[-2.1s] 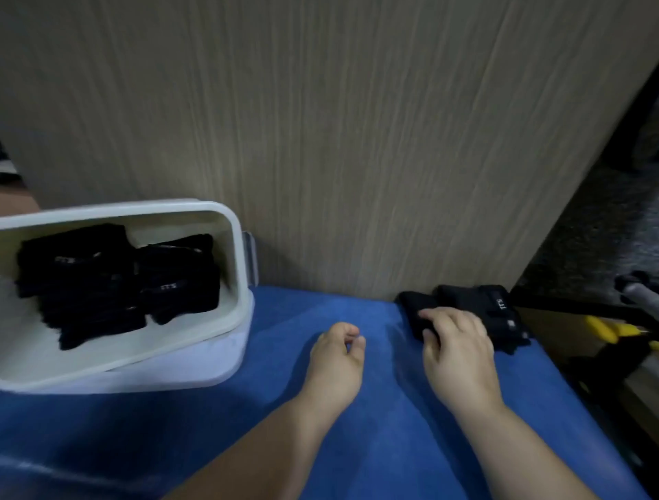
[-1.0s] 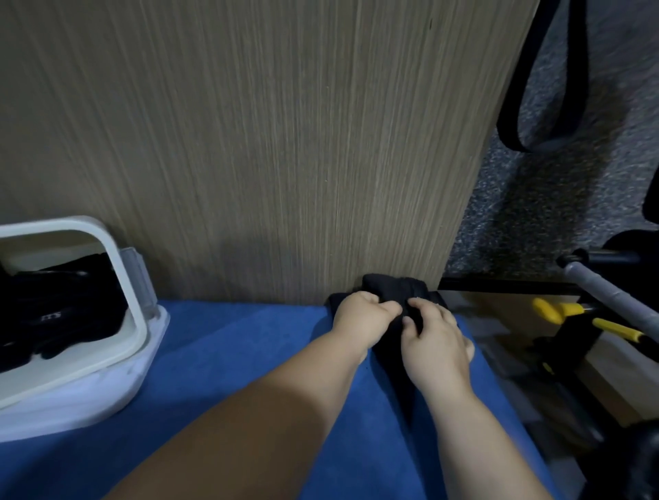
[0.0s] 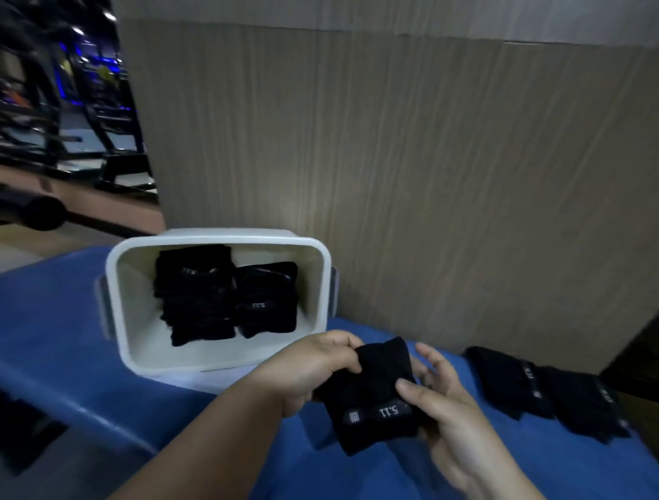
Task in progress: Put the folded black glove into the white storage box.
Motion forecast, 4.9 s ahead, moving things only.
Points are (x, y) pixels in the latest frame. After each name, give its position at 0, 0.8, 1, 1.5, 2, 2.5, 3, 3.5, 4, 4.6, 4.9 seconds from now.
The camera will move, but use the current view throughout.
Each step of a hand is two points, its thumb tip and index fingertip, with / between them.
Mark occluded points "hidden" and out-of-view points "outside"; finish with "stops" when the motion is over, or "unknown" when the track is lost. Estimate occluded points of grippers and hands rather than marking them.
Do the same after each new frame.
folded black glove: (373, 394) (259, 305) (261, 278) (256, 269) (255, 273) (240, 273) (243, 272) (261, 267) stops
folded black glove: (507, 381) (507, 381) (507, 381) (507, 381) (507, 381) (507, 381) (507, 381) (507, 381) (507, 381) (499, 374) (477, 374)
left hand: (363, 368)/(373, 360) (224, 276)/(223, 272) (189, 281)/(198, 254) (195, 295)/(196, 261) (202, 292)/(208, 260) (200, 288)/(208, 257) (202, 285)/(209, 255) (245, 288)/(245, 268) (402, 369)/(404, 365) (475, 373)/(465, 366) (489, 375)/(455, 369)
right hand: (388, 388)/(404, 340) (267, 298)/(270, 288) (267, 268)/(274, 260) (267, 252)/(279, 252) (266, 252)/(285, 255) (236, 271)/(240, 254) (237, 277)/(244, 253) (292, 299)/(287, 284) (478, 392)/(470, 372) (509, 401)/(493, 370) (500, 391)/(487, 371)

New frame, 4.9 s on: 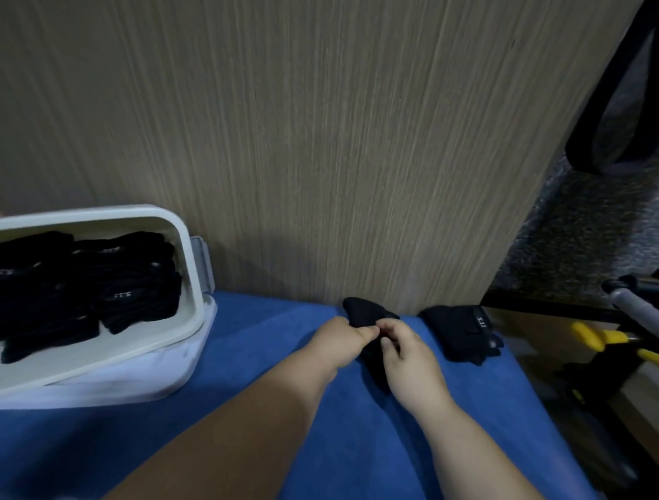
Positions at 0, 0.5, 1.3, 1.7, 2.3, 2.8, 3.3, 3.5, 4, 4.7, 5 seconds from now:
folded black glove: (371, 325) (324, 351) (151, 333) (103, 300) (99, 250) (114, 249) (88, 247) (77, 249) (86, 250) (98, 239) (98, 239)
left hand: (376, 324)/(352, 324) (306, 338)/(310, 331) (109, 318)/(115, 307) (61, 275)/(71, 269) (9, 283)/(25, 254) (16, 284)/(23, 254) (15, 281)/(30, 251) (12, 280)/(28, 250) (13, 282)/(28, 252) (82, 287)/(88, 263) (232, 313)/(236, 303)
right hand: (384, 338)/(373, 321) (320, 346)/(337, 318) (133, 328)/(167, 279) (95, 297)/(76, 281) (99, 238)/(94, 226) (116, 221)/(139, 229) (56, 256)/(105, 224) (66, 266)/(76, 221) (82, 272)/(90, 239) (137, 295)/(151, 280) (300, 334)/(297, 324)

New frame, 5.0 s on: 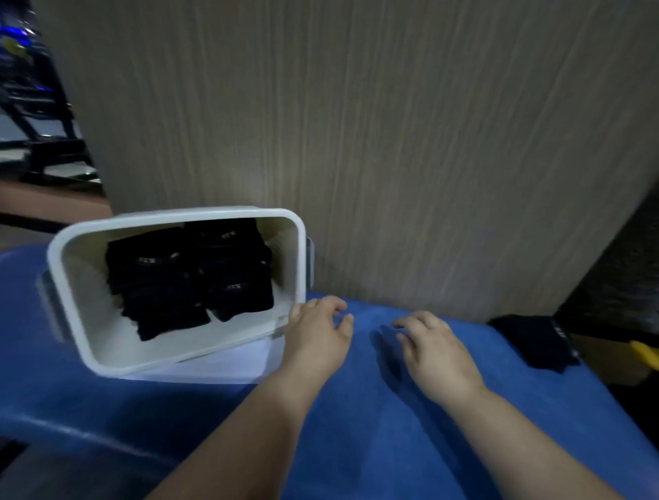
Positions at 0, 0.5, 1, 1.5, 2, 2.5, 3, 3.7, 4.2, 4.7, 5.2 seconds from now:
folded black glove: (536, 340) (541, 339) (497, 346) (454, 349) (400, 332) (289, 306) (222, 274) (149, 253) (142, 248) stops
left hand: (346, 309)/(343, 301) (448, 357)/(442, 354) (449, 358)/(443, 352) (452, 356)/(436, 346) (388, 332)/(369, 318) (259, 297)/(273, 278) (192, 258)/(183, 245) (139, 271)/(139, 241) (137, 276)/(107, 232) (138, 272)/(114, 238) (133, 253)/(114, 234)
right hand: (402, 333)/(394, 324) (551, 353)/(552, 332) (500, 363)/(501, 349) (470, 355)/(461, 350) (422, 347)/(423, 327) (317, 297)/(327, 272) (237, 271)/(234, 265) (167, 230)/(165, 229) (154, 229)/(177, 224) (163, 244)/(176, 227) (182, 245)/(193, 227)

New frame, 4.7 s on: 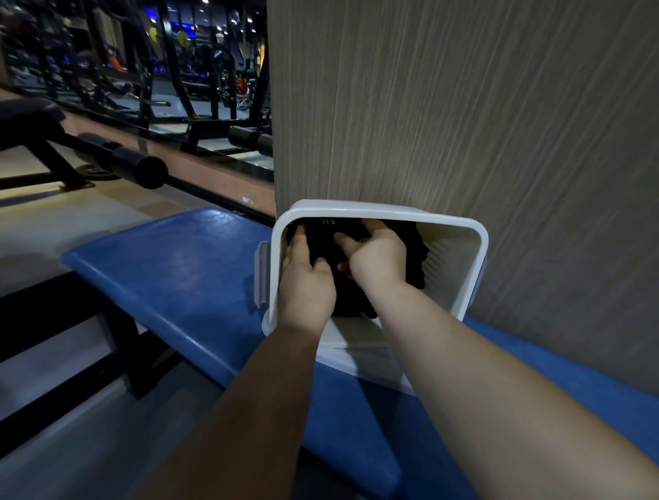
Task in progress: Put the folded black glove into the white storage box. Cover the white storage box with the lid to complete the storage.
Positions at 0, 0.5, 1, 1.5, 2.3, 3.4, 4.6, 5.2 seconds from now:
folded black glove: (326, 235) (330, 234) (555, 332) stops
white storage box: (376, 276) (376, 276) (376, 276) (368, 279) (437, 294) outside outside outside
left hand: (316, 256)/(300, 220) (319, 239)/(300, 216) (332, 246)/(299, 222) (314, 263)/(315, 267) (333, 298)/(328, 292) (530, 315)/(517, 338) (479, 315)/(463, 313) (325, 324)/(309, 319)
right hand: (338, 233)/(348, 218) (362, 239)/(372, 223) (436, 277)/(438, 281) (454, 303)/(460, 318) (555, 339)/(560, 357) outside outside (419, 357)/(430, 341)

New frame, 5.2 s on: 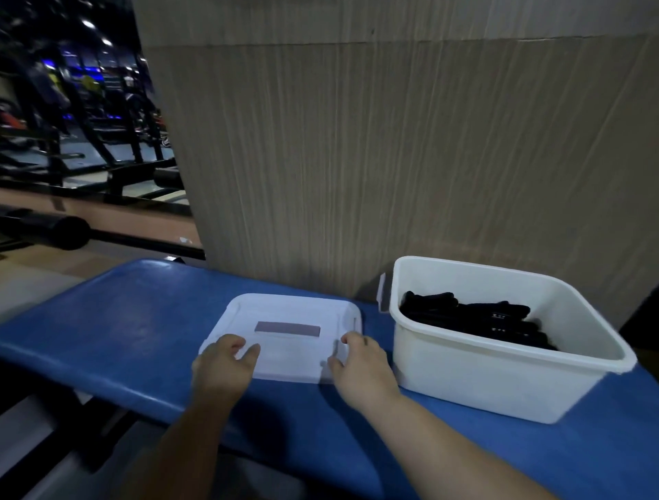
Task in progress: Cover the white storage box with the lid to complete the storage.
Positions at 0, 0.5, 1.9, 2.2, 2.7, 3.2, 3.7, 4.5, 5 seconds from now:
white lid with gray handle: (285, 336) (274, 330) (406, 262) (543, 274) (570, 300) (555, 301) (547, 302) (534, 304) (530, 307)
left hand: (252, 344)/(240, 343) (230, 341)/(206, 335) (275, 271)/(262, 253) (378, 275)/(390, 274) (420, 287)/(404, 271) (421, 293)/(404, 279) (411, 290)/(392, 274) (413, 281)/(393, 275) (412, 286)/(372, 269)
right hand: (330, 351)/(341, 336) (321, 346)/(342, 332) (448, 272)/(471, 239) (549, 288)/(564, 267) (568, 312)/(583, 296) (561, 316)/(574, 305) (557, 318)/(563, 317) (583, 310)/(577, 299) (589, 308)/(576, 298)

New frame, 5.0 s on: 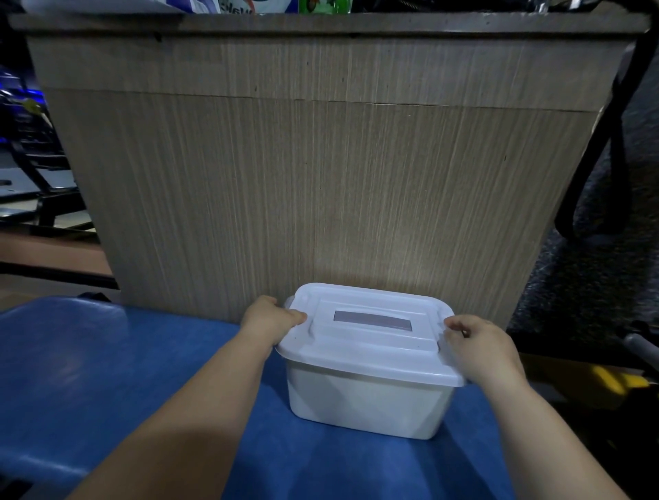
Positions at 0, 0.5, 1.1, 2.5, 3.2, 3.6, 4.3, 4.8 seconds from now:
white storage box: (368, 387) (368, 387) (372, 391) (378, 397) (345, 431) (231, 400) (163, 350) (173, 347)
white lid with gray handle: (371, 332) (370, 333) (371, 332) (372, 333) (332, 337) (248, 324) (193, 299) (196, 298)
left hand: (304, 315)/(272, 299) (302, 317)/(294, 311) (302, 312)/(292, 301) (302, 316)/(290, 306) (257, 337)/(231, 323) (188, 315)/(149, 308) (136, 289)/(121, 286) (144, 289)/(139, 292)
right hand: (451, 328)/(445, 319) (449, 331)/(444, 318) (438, 338)/(454, 344) (447, 338)/(447, 336) (399, 335)/(398, 319) (307, 316)/(325, 298) (238, 297)/(256, 285) (235, 298)/(248, 294)

